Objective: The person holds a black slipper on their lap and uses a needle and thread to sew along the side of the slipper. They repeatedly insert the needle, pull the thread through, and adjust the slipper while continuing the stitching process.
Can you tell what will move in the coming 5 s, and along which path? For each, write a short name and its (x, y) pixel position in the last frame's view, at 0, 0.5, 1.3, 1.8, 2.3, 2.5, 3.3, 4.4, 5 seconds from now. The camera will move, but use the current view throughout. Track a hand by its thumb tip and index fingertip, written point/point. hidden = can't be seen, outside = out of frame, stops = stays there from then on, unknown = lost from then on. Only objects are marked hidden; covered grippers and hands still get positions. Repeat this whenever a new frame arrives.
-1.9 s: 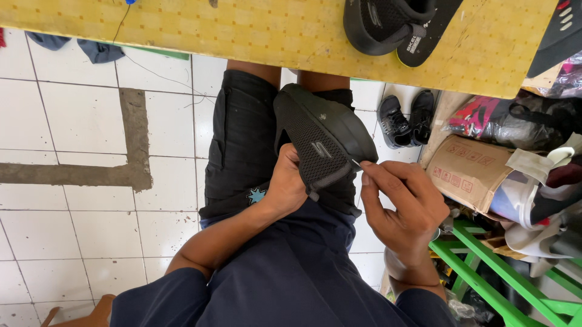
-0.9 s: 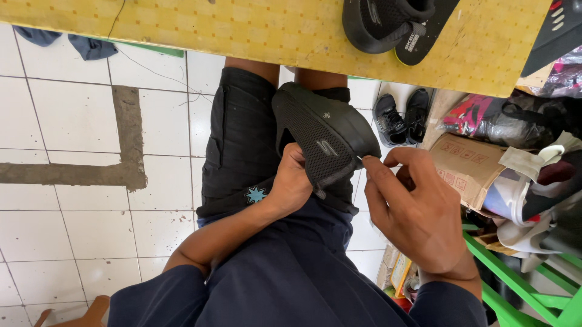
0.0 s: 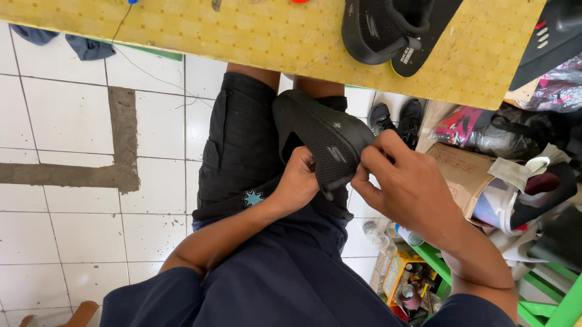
black slip-on shoe: (323, 136) (331, 133) (332, 136) (328, 138) (329, 135) (335, 139) (327, 134) stops
left hand: (346, 171)/(341, 176) (323, 151)/(323, 149) (347, 166)/(342, 172) (342, 169)/(335, 186) (328, 154)/(330, 176) (333, 159)/(337, 182) (321, 153)/(324, 176) (321, 160)/(326, 183) (311, 155)/(320, 166)
right hand: (366, 165)/(376, 172) (390, 167)/(386, 170) (401, 177)/(377, 165) (395, 178)/(374, 165) (394, 177)/(386, 187) (392, 186)/(382, 189) (388, 142)/(382, 141) (386, 145)/(381, 146) (420, 211)/(415, 229)

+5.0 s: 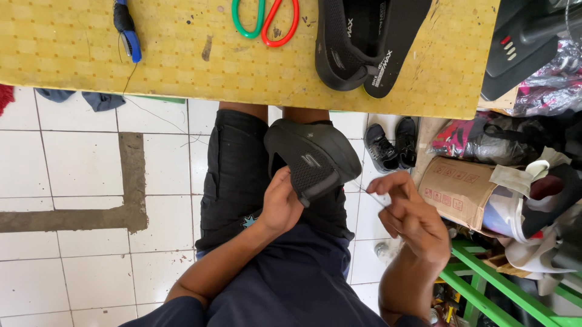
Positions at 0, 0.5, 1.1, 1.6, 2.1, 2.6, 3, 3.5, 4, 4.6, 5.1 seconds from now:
black slip-on shoe: (312, 158) (305, 164) (302, 162) (303, 160) (302, 158) (303, 162) (299, 154) (300, 154) stops
sewing needle with black thread: (366, 191) hidden hidden hidden hidden hidden hidden hidden hidden (331, 179) (330, 179)
left hand: (299, 177)/(308, 186) (285, 169)/(299, 162) (282, 166)/(288, 164) (306, 184)/(308, 176) (299, 176)/(299, 166) (299, 181)/(303, 186) (300, 188)/(303, 179) (304, 180)/(306, 185) (315, 186)/(306, 194) (318, 189)/(307, 198) (319, 190)/(311, 196)
right hand: (404, 220)/(404, 238) (393, 220)/(396, 197) (340, 267)/(334, 248) (317, 191)/(339, 195) (316, 187)/(348, 203) (336, 199)/(357, 193) (329, 173)/(331, 138) (330, 176)/(333, 141) (446, 141)/(444, 121) (347, 190)/(339, 184) (346, 189)/(339, 185)

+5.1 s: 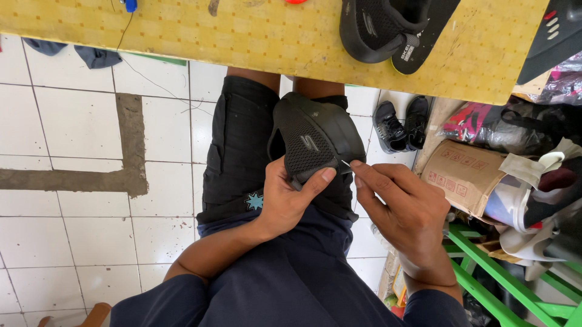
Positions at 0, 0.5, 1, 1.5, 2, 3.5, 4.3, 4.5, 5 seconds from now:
black slip-on shoe: (316, 137) (317, 138) (318, 140) (320, 139) (324, 140) (325, 135) stops
left hand: (333, 174)/(323, 180) (335, 176)/(329, 179) (340, 179)/(336, 183) (347, 175)/(327, 190) (341, 177)/(343, 180) (343, 160)/(342, 165) (343, 161)/(336, 165) (343, 157)/(324, 168) (344, 157)/(324, 164)
right hand: (362, 175)/(356, 171) (366, 182)/(355, 170) (366, 177)/(365, 178) (359, 173)/(374, 186) (365, 168)/(372, 183) (370, 170)/(369, 174) (419, 150)/(399, 168) (395, 160)/(386, 169) (389, 163)/(380, 173)

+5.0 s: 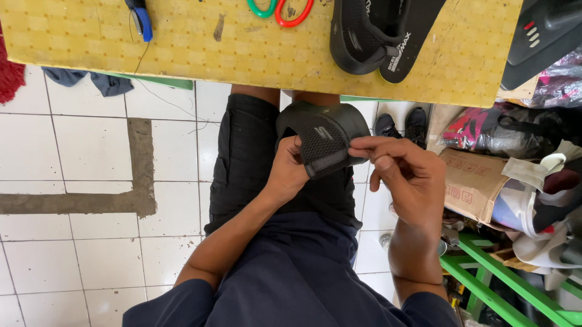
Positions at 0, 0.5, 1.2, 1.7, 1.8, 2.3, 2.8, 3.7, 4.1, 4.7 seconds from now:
black slip-on shoe: (323, 137) (324, 137) (326, 136) (321, 133) (324, 132) (317, 120) (319, 118) (315, 119) stops
left hand: (340, 158)/(322, 166) (334, 164)/(330, 153) (346, 160)/(331, 160) (318, 151)/(322, 160) (311, 145)/(313, 160) (282, 124)/(295, 120) (275, 118)/(273, 136) (317, 133)/(324, 140) (307, 139)/(311, 141) (306, 142)/(300, 148)
right hand: (381, 161)/(373, 171) (376, 163)/(374, 161) (381, 154)/(377, 164) (383, 210)/(390, 195) (386, 197)/(388, 175) (336, 165)/(343, 171) (336, 145)/(362, 104) (331, 151)/(365, 170) (325, 149)/(356, 169) (329, 149)/(364, 174)

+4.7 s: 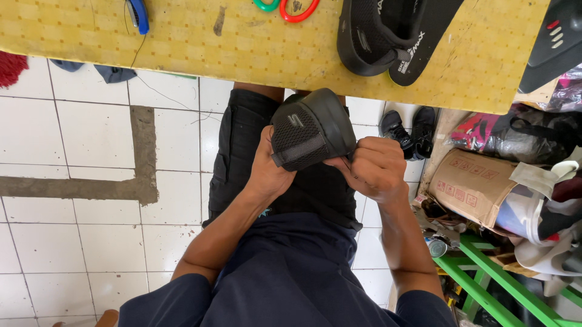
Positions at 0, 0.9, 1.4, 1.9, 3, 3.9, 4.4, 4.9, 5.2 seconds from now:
black slip-on shoe: (313, 129) (318, 138) (316, 139) (289, 154) (206, 185) (309, 162) (312, 147) (313, 154) (313, 159)
sewing needle with black thread: hidden (348, 163) (343, 159) hidden hidden hidden (336, 166) (338, 172) (340, 179)
left hand: (305, 149)/(299, 155) (321, 157)/(303, 176) (322, 160)/(302, 180) (298, 203)/(273, 199) (240, 270)/(196, 255) (311, 182)/(286, 203) (312, 171)/(285, 190) (314, 179)/(288, 201) (314, 185)/(292, 206)
right hand: (329, 157)/(364, 185) (354, 173)/(348, 168) (358, 167)/(345, 163) (325, 210)/(355, 173) (263, 279)/(280, 194) (369, 160)/(374, 165) (348, 182)/(347, 173) (352, 187)/(351, 180) (355, 192)/(350, 187)

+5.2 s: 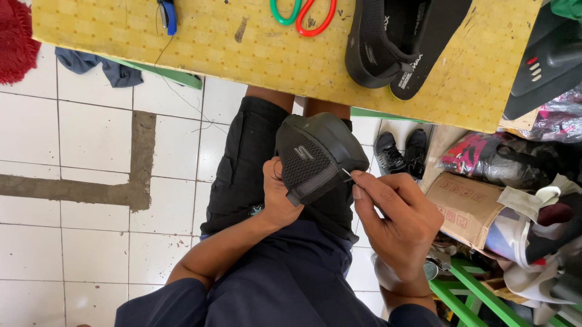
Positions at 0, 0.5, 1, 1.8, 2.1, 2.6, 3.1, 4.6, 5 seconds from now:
black slip-on shoe: (320, 156) (329, 156) (336, 157) (335, 134) (332, 135) (335, 135) (343, 133) (350, 129) (343, 126)
sewing needle with black thread: (347, 173) (370, 175) (378, 179) hidden hidden hidden hidden hidden hidden
left hand: (320, 181)/(298, 201) (352, 183)/(328, 200) (362, 191)/(347, 200) (330, 137)/(327, 145) (351, 145)/(351, 158) (357, 144)/(353, 159) (349, 139)/(341, 149) (315, 119)/(311, 142) (353, 147)/(351, 132)
right hand: (361, 186)/(357, 180) (387, 182)/(379, 183) (385, 184)/(388, 194) (393, 154)/(387, 147) (390, 160)/(384, 153) (392, 155)/(382, 150) (409, 152)/(396, 161) (413, 140)/(402, 146) (412, 149)/(419, 123)

